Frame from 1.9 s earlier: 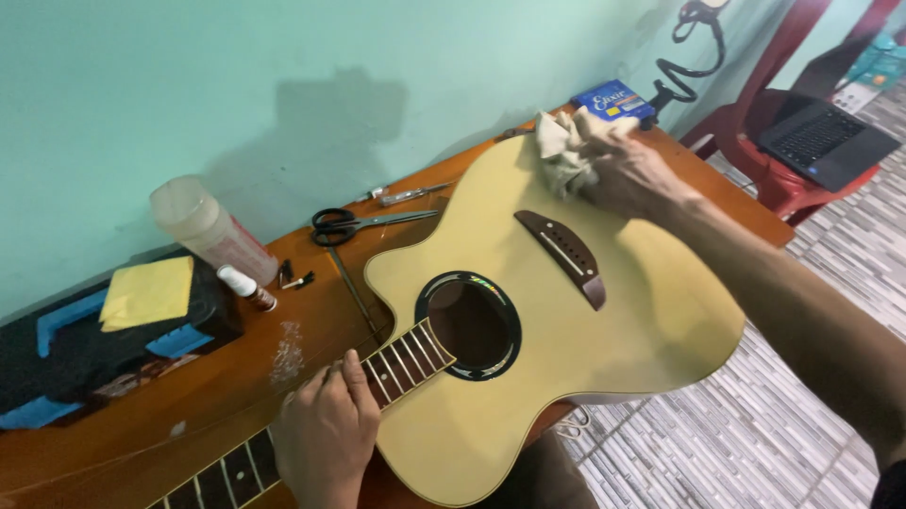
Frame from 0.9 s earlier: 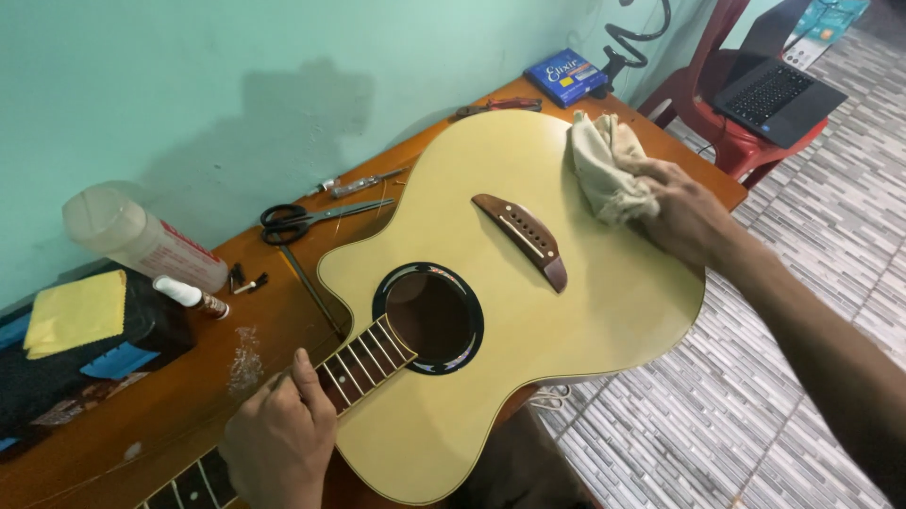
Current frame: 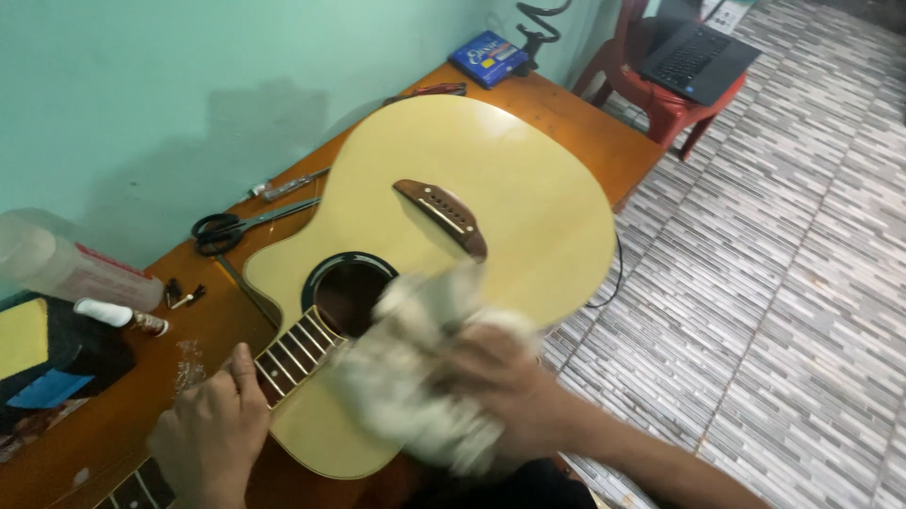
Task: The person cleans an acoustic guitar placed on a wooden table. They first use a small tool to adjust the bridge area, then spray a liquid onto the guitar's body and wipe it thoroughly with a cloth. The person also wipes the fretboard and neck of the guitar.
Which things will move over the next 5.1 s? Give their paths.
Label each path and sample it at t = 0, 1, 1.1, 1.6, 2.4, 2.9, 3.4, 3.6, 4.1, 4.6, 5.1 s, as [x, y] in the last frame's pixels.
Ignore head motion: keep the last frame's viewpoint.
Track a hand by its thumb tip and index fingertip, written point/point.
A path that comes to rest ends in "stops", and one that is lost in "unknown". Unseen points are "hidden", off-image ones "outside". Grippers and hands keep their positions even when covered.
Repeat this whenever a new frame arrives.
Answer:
off-white cleaning cloth: [418, 368] [339, 465] outside [540, 220] [367, 359] [542, 252] [342, 428] [441, 316] [456, 314] [366, 384] [464, 296]
left hand: [240, 346]/[243, 412] [243, 347]/[251, 386] [244, 347]/[251, 385] [245, 353]/[260, 403] [232, 364]/[252, 408] [235, 361]/[242, 429] [237, 361]/[258, 401] [231, 364]/[247, 427] [222, 366]/[255, 416] [201, 376]/[265, 368] [218, 365]/[266, 379]
right hand: [463, 415]/[446, 369] outside/[375, 473] outside [574, 260]/[573, 244] [433, 396]/[397, 355] [580, 294]/[557, 250] outside/[343, 444] [496, 355]/[478, 324] [484, 371]/[465, 329] [421, 440]/[412, 385] [472, 364]/[464, 311]

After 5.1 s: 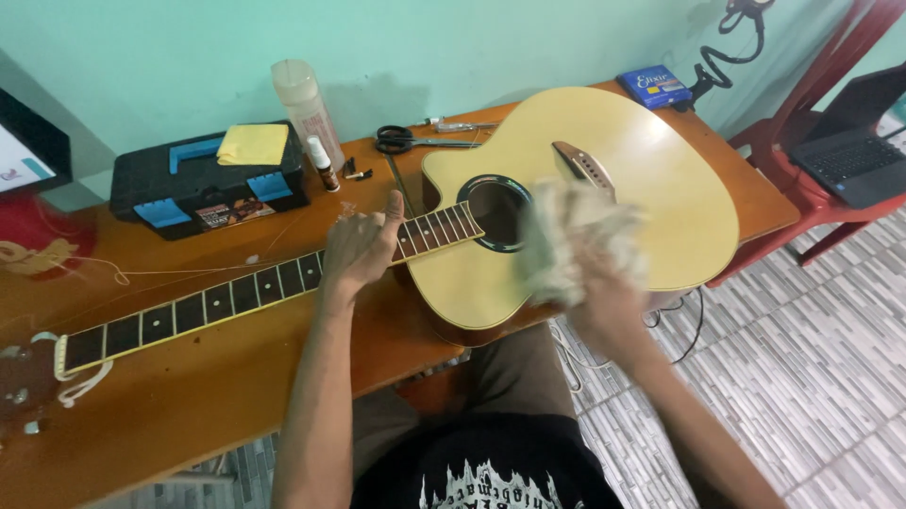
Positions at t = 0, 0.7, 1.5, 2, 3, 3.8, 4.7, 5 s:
off-white cleaning cloth: [580, 240] [584, 234] [622, 224] [526, 258] [554, 251] [699, 211] [607, 232] [567, 183]
left hand: [396, 200]/[399, 245] [392, 196]/[402, 238] [403, 203]/[395, 257] [404, 201]/[393, 257] [402, 202]/[391, 260] [396, 207]/[382, 263] [396, 213]/[394, 256] [416, 221]/[400, 253]
right hand: [564, 298]/[573, 255] [602, 257]/[623, 251] [590, 285]/[596, 223] [488, 315]/[468, 274] [518, 313]/[516, 314] [680, 252]/[675, 231] [607, 295]/[590, 254] [546, 225]/[532, 185]

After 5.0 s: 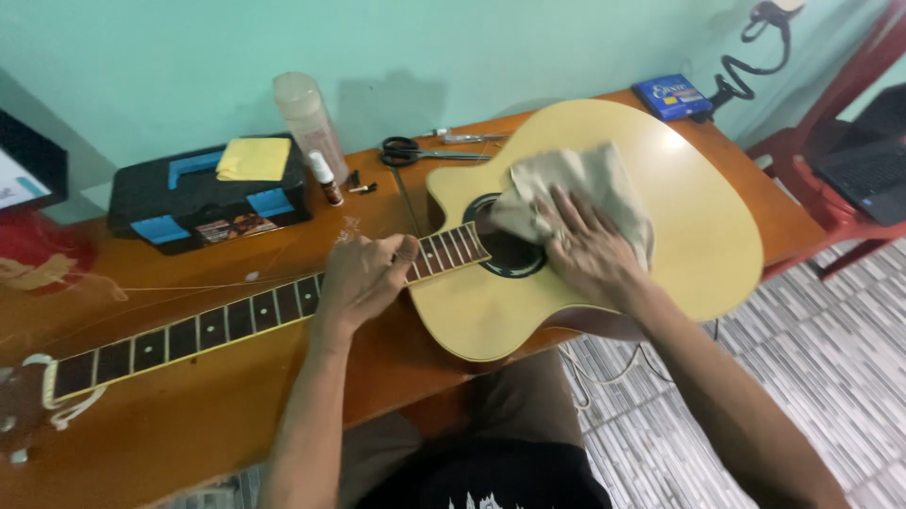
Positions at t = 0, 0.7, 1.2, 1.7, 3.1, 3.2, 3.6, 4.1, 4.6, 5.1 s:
off-white cleaning cloth: [578, 202] [472, 175] [547, 136] [472, 156] [579, 113] [627, 98] [558, 123] [510, 134] [681, 156] [690, 175]
left hand: [417, 242]/[401, 273] [424, 232]/[397, 279] [411, 237]/[397, 274] [402, 227]/[384, 278] [401, 229]/[379, 282] [403, 231]/[382, 282] [406, 233]/[385, 284] [393, 235]/[381, 281] [392, 234]/[395, 272] [410, 239]/[381, 287]
right hand: [555, 247]/[541, 203] [480, 201]/[444, 195] [552, 171]/[514, 157] [503, 190]/[455, 208] [604, 157]/[567, 154] [615, 157]/[579, 151] [569, 168]/[528, 158] [542, 159]/[494, 145] [698, 204]/[653, 181] [688, 211]/[641, 187]

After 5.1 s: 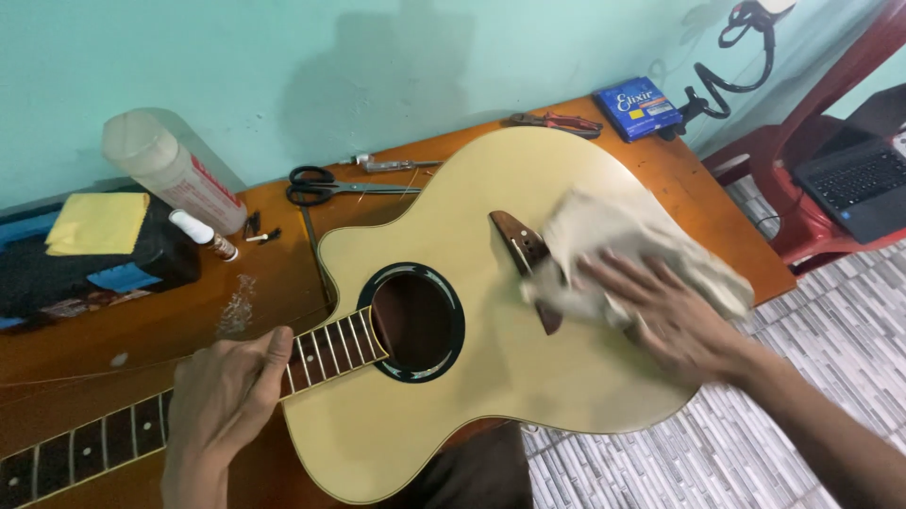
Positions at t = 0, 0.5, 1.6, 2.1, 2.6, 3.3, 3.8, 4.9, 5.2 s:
off-white cleaning cloth: [630, 262] [519, 163] [532, 173] [644, 357] [614, 186] [634, 219] [525, 376] [483, 376] [501, 372]
left hand: [283, 340]/[253, 396] [274, 330]/[250, 390] [283, 314]/[268, 377] [288, 307]/[270, 377] [298, 313]/[273, 378] [275, 310]/[265, 375] [262, 323]/[264, 374] [266, 318]/[282, 351] [262, 322]/[274, 367]
right hand: [622, 317]/[576, 262] [486, 190]/[464, 159] [507, 191]/[477, 171] [614, 424]/[578, 357] [601, 213]/[581, 184] [635, 257]/[623, 220] [475, 445]/[439, 375] [415, 400]/[378, 288] [458, 353]/[468, 321]

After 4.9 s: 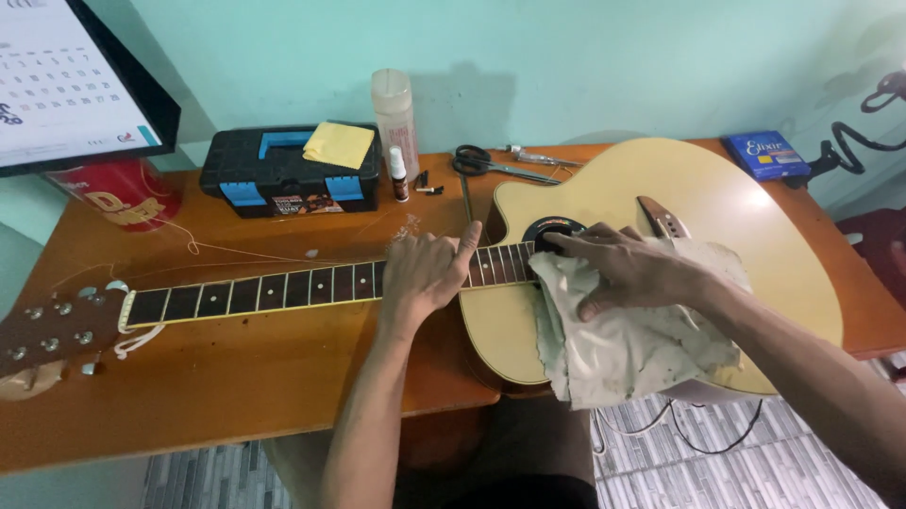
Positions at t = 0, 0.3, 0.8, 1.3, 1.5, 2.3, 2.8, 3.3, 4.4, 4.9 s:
off-white cleaning cloth: [637, 318] [641, 329] [626, 248] [588, 258] [588, 254] [591, 246] [595, 279] [590, 304] [606, 295] [603, 299]
right hand: [574, 326]/[550, 236] [606, 305]/[615, 283] [571, 254]/[579, 220] [553, 306]/[535, 266] [554, 293]/[536, 260] [551, 278]/[529, 249] [623, 312]/[562, 300] [551, 281]/[555, 257] [599, 333]/[566, 307] [562, 322]/[553, 306]

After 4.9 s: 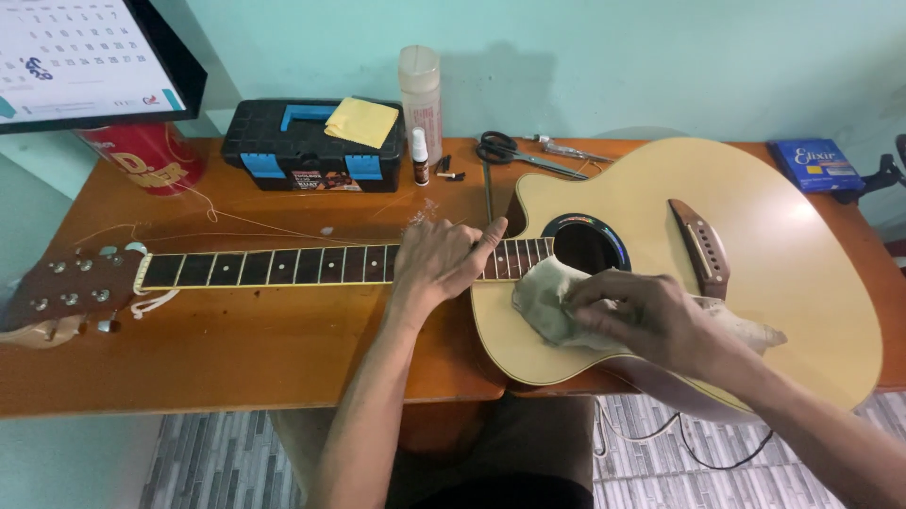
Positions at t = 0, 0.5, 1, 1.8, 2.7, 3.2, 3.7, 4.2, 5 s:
off-white cleaning cloth: [623, 307] [634, 279] [644, 221] [630, 206] [633, 202] [634, 190] [629, 195] [637, 185] [617, 196]
left hand: [509, 226]/[474, 269] [505, 228]/[467, 275] [506, 224]/[472, 274] [457, 246]/[433, 271] stops
right hand: [576, 326]/[568, 309] [612, 273]/[622, 248] [558, 244]/[541, 221] [576, 253]/[554, 256] [583, 257]/[559, 262] [577, 251]/[559, 251] [597, 255]/[574, 268] [586, 237]/[544, 242] [566, 263]/[554, 268]

